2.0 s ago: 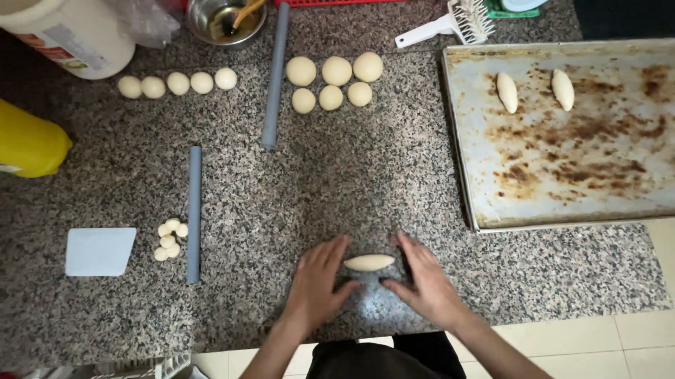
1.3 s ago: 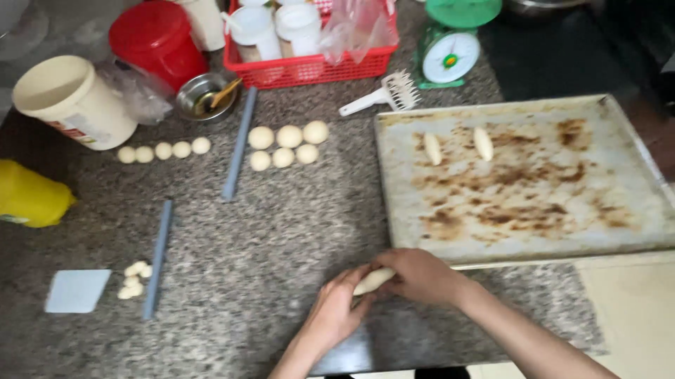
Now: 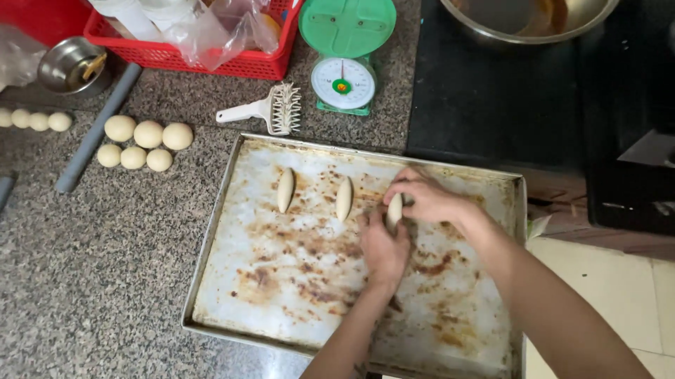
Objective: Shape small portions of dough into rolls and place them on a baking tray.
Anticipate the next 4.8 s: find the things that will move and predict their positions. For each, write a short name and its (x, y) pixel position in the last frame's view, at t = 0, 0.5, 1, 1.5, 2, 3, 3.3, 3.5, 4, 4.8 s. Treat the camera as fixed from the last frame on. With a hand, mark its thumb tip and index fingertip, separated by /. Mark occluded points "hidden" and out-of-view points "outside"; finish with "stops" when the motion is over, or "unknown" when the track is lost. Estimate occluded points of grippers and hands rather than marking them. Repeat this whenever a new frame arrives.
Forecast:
small dough portion: (60, 121) (60, 121) (60, 121) (60, 121) (60, 121) (50, 113) (62, 120) (70, 124) (2, 192) outside
left hand: (401, 226)/(389, 215) (403, 214)/(388, 201) (332, 242)/(309, 211) (251, 285)/(242, 260) (156, 354)/(164, 286) (31, 133)/(35, 111) (54, 123)/(62, 112) (51, 136)/(55, 122) outside outside
right hand: (404, 215)/(389, 202) (407, 208)/(388, 190) (404, 223)/(400, 181) (397, 224)/(404, 188) (206, 248)/(168, 232) (42, 194)/(67, 186) (65, 198)/(83, 188) (62, 198)/(80, 188) outside outside

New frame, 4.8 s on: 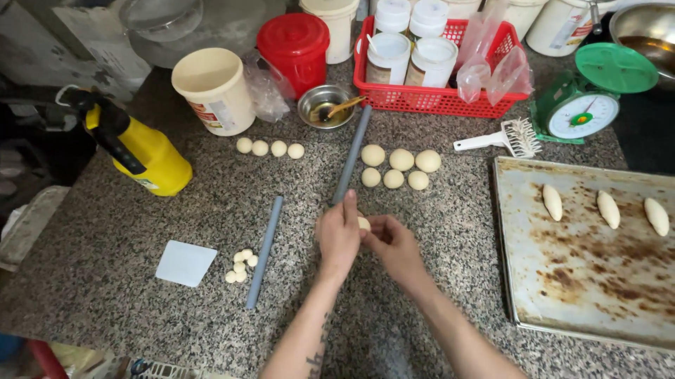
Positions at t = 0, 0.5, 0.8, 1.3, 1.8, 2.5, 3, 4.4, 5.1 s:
small dough portion: (362, 224) (369, 228) (371, 232) (378, 239) (398, 232) (386, 250) (379, 261) stops
short gray rolling pin: (265, 252) (265, 252) (265, 252) (265, 252) (265, 252) (265, 252) (271, 256) (376, 260) (380, 266)
left hand: (353, 197)/(363, 221) (357, 198)/(370, 226) (361, 201)/(376, 228) (372, 208)/(382, 238) (404, 227)/(406, 219) (379, 265)/(376, 232) (274, 292)/(261, 266) (363, 249)/(357, 227) (368, 234)/(362, 227)
right hand: (355, 233)/(364, 223) (365, 235)/(370, 231) (371, 238)/(375, 236) (377, 246)/(381, 244) (422, 213)/(407, 217) (379, 243)/(355, 245) (410, 229)/(399, 223) (390, 248)/(396, 225) (393, 234)/(401, 231)

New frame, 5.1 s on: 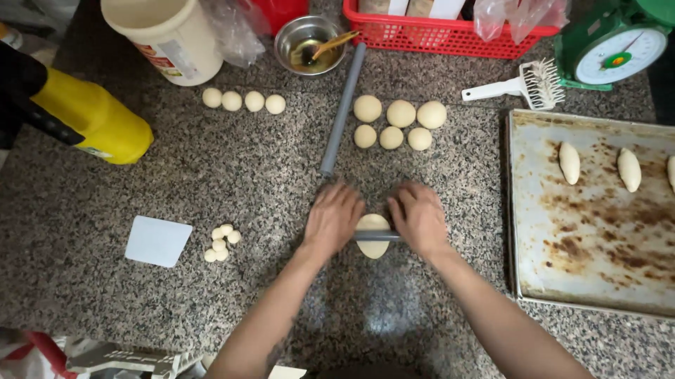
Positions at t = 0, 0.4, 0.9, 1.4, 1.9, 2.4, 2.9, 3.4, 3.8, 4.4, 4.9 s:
short gray rolling pin: (374, 236) (373, 254) (271, 227) (251, 225) stops
left hand: (362, 204)/(355, 195) (362, 248)/(353, 223) (270, 253)/(260, 226) (366, 235)/(371, 213) (371, 255)/(373, 229) (374, 263)/(374, 236) (375, 262)/(377, 241) (372, 265)/(376, 241) (373, 264)/(375, 241) (375, 280)/(375, 257) (375, 283)/(373, 258)
right hand: (389, 204)/(398, 198) (389, 242)/(394, 219) (414, 252)/(418, 227) (381, 241)/(378, 222) (376, 256)/(371, 235) (377, 265)/(373, 241) (383, 266)/(377, 246) (386, 268)/(380, 249) (387, 269)/(379, 245) (384, 276)/(378, 258) (383, 278)/(377, 256)

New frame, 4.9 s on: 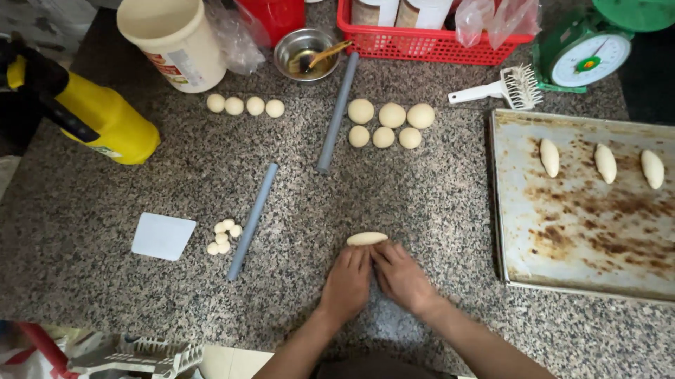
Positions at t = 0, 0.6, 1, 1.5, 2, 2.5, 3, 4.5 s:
small dough portion: (367, 239) (369, 247) (373, 257) (380, 252) (374, 242) (369, 233) hidden (383, 242)
left hand: (369, 273)/(368, 249) (367, 281)/(367, 256) (368, 273)/(367, 257) (379, 241)/(380, 215) (383, 282)/(375, 248) (382, 198)/(375, 176) (383, 212)/(379, 189) (396, 207)/(391, 188)
right hand: (377, 269)/(371, 248) (384, 280)/(374, 259) (380, 279)/(377, 259) (384, 252)/(385, 233) (369, 286)/(374, 252) (377, 202)/(388, 183) (378, 215)/(387, 195) (391, 209)/(399, 190)

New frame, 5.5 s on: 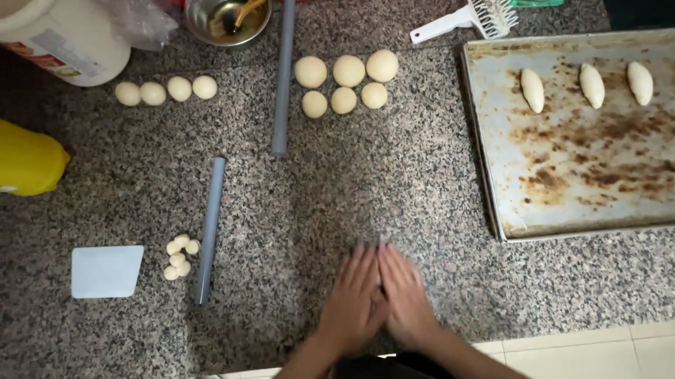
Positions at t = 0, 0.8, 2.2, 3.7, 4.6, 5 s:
small dough portion: hidden hidden (379, 269) (619, 292) outside outside
left hand: (388, 295)/(376, 252) (380, 219)/(372, 189) (372, 296)/(370, 260) (645, 321)/(632, 288) outside outside
right hand: (378, 289)/(380, 250) (371, 220)/(378, 187) (392, 298)/(391, 254) outside/(659, 291) outside outside

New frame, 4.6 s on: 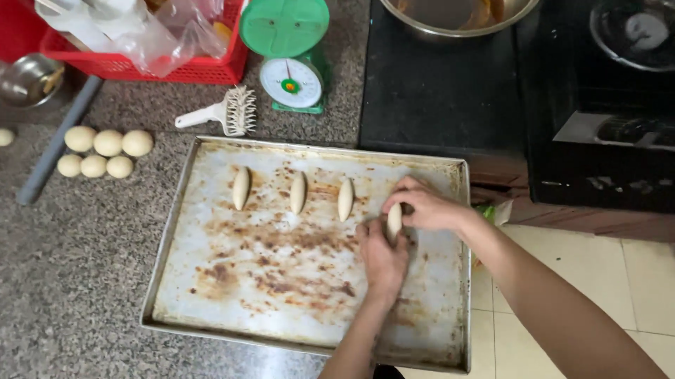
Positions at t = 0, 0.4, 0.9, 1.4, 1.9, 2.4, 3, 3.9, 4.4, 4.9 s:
small dough portion: (394, 220) (394, 204) (394, 201) (396, 206) (393, 205) (389, 209) (389, 209) hidden hidden hidden
left hand: (403, 233)/(388, 220) (405, 214)/(390, 202) (404, 214)/(389, 199) (398, 239)/(383, 215) (357, 254)/(345, 230) (262, 310)/(252, 284) outside outside outside outside
right hand: (404, 223)/(388, 213) (404, 207)/(389, 195) (409, 201)/(393, 181) (404, 205)/(395, 181) (399, 217)/(395, 185) (395, 225)/(406, 183) (116, 355)/(116, 334) outside outside outside

